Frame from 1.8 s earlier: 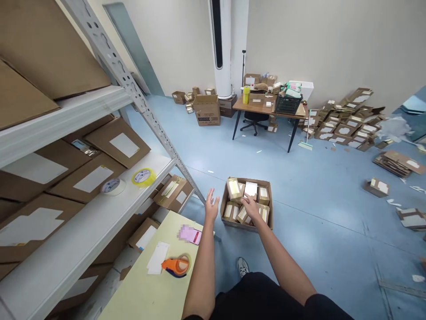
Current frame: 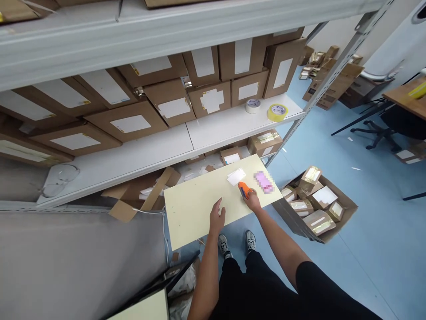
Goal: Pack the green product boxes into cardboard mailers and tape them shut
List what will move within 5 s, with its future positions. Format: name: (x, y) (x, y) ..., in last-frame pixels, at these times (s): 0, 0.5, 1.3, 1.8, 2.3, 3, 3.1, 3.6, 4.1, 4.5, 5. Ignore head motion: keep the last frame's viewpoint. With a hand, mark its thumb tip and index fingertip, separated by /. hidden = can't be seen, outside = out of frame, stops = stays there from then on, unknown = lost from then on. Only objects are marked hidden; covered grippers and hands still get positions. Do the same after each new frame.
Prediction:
orange tape dispenser: (244, 189) (247, 194) (237, 201) (217, 203) (216, 179) (223, 130) (221, 130) (227, 129) stops
left hand: (224, 207)/(222, 198) (233, 210)/(231, 203) (226, 198)/(227, 189) (194, 197)/(200, 200) (182, 175)/(190, 173) (202, 173)/(191, 158) (203, 177)/(194, 162) (194, 200)/(186, 188) (152, 275)/(141, 266) outside outside
right hand: (244, 198)/(245, 194) (248, 201)/(248, 194) (236, 212)/(236, 195) (217, 210)/(220, 199) (215, 189)/(218, 180) (228, 134)/(224, 128) (227, 133)/(223, 127) (208, 161)/(202, 153) (182, 229)/(176, 225) outside outside

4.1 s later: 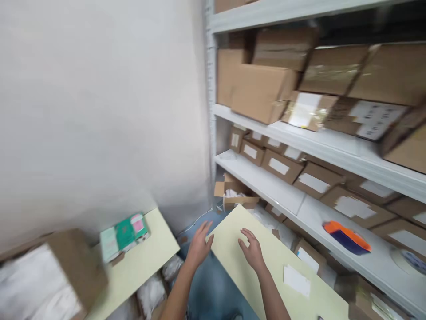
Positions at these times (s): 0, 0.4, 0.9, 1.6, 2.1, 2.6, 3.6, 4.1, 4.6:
green product box with pink picture: (139, 226) (139, 226) (139, 226) (148, 244) (148, 250) (149, 231) (260, 249) (251, 257) (257, 249)
left hand: (211, 235)/(213, 223) (146, 247)/(146, 235) (113, 256)/(115, 246) (144, 245)/(143, 239) (151, 254)/(148, 248) (149, 241)/(144, 230) (256, 259)/(255, 242) (245, 269)/(249, 260) unknown
right hand: (241, 240)/(239, 233) (175, 241)/(175, 233) (135, 236)/(136, 226) (155, 240)/(156, 235) (151, 253)/(150, 245) (155, 240)/(155, 225) (259, 263)/(261, 250) (248, 266)/(250, 261) (259, 249)/(264, 247)

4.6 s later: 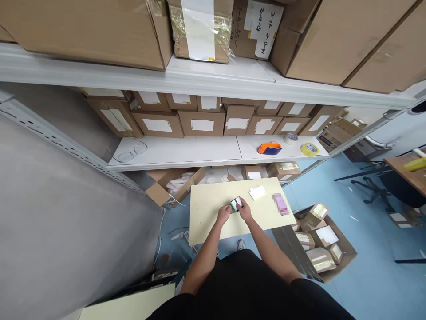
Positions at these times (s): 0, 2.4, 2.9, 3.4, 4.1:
pale blue tumbler with metal top: hidden (231, 205) (233, 205) (236, 201) (243, 201)

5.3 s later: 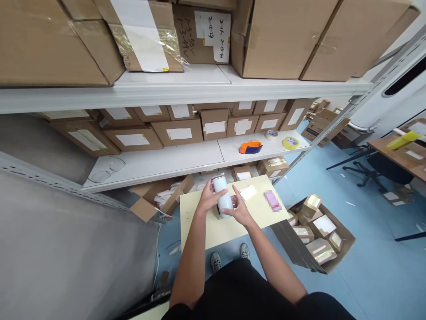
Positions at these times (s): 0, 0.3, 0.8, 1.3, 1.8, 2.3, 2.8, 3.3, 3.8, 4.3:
green product box with pink picture: (218, 211) (218, 211) (218, 211) (218, 211) (224, 206) (223, 209) (222, 208) (194, 204) stops
pale blue tumbler with metal top: (222, 196) (226, 194) (227, 194) (220, 198) (223, 205) (222, 209) hidden hidden hidden hidden
left hand: (227, 191)/(219, 178) (230, 185)/(220, 174) (231, 187)/(218, 175) (218, 189)/(215, 183) (228, 208)/(223, 200) (220, 208)/(216, 205) (222, 210)/(218, 206) (194, 203)/(191, 200) (194, 192)/(190, 188) (236, 175)/(231, 167)
right hand: (223, 212)/(233, 185) (228, 213)/(237, 186) (229, 209)/(235, 184) (229, 214)/(228, 194) (230, 207)/(232, 209) (228, 208)/(230, 209) (225, 210)/(229, 210) (196, 205)/(199, 205) (216, 197)/(217, 192) (256, 158)/(256, 147)

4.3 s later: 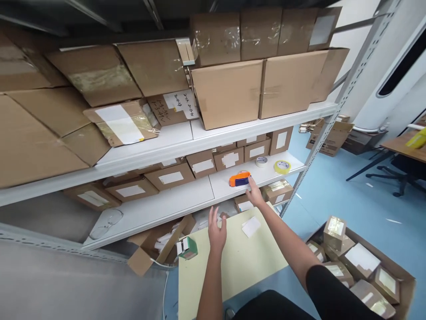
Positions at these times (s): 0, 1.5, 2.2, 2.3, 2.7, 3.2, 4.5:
orange tape dispenser: (240, 180) (270, 253) stops
left hand: (222, 217)/(218, 208) (218, 269)/(213, 259) outside outside unknown
right hand: (247, 191)/(245, 180) (273, 257)/(271, 255) outside/(215, 296) outside outside unknown

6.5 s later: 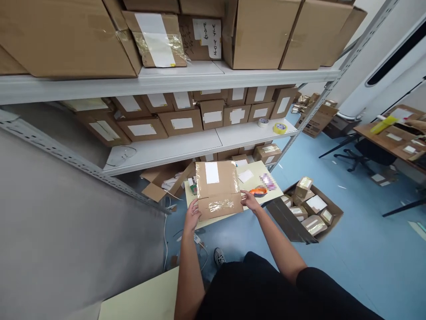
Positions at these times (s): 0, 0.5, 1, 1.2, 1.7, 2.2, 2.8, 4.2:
brown cardboard mailer with white label: (218, 188) (222, 195) (231, 184) (234, 184) (231, 184) (231, 186) (231, 187) (232, 190)
left hand: (202, 212)/(199, 199) (222, 208)/(213, 199) (220, 176)/(210, 174) (222, 176)/(212, 173) (221, 187)/(212, 183) (220, 187)/(215, 182) (225, 188)/(218, 187) (226, 188)/(217, 185)
right hand: (242, 202)/(239, 191) (232, 217)/(229, 203) (246, 198)/(240, 193) (249, 196)/(244, 191) (240, 190)/(241, 177) (241, 189)/(239, 179) (238, 188)/(242, 182) (258, 193)/(260, 191)

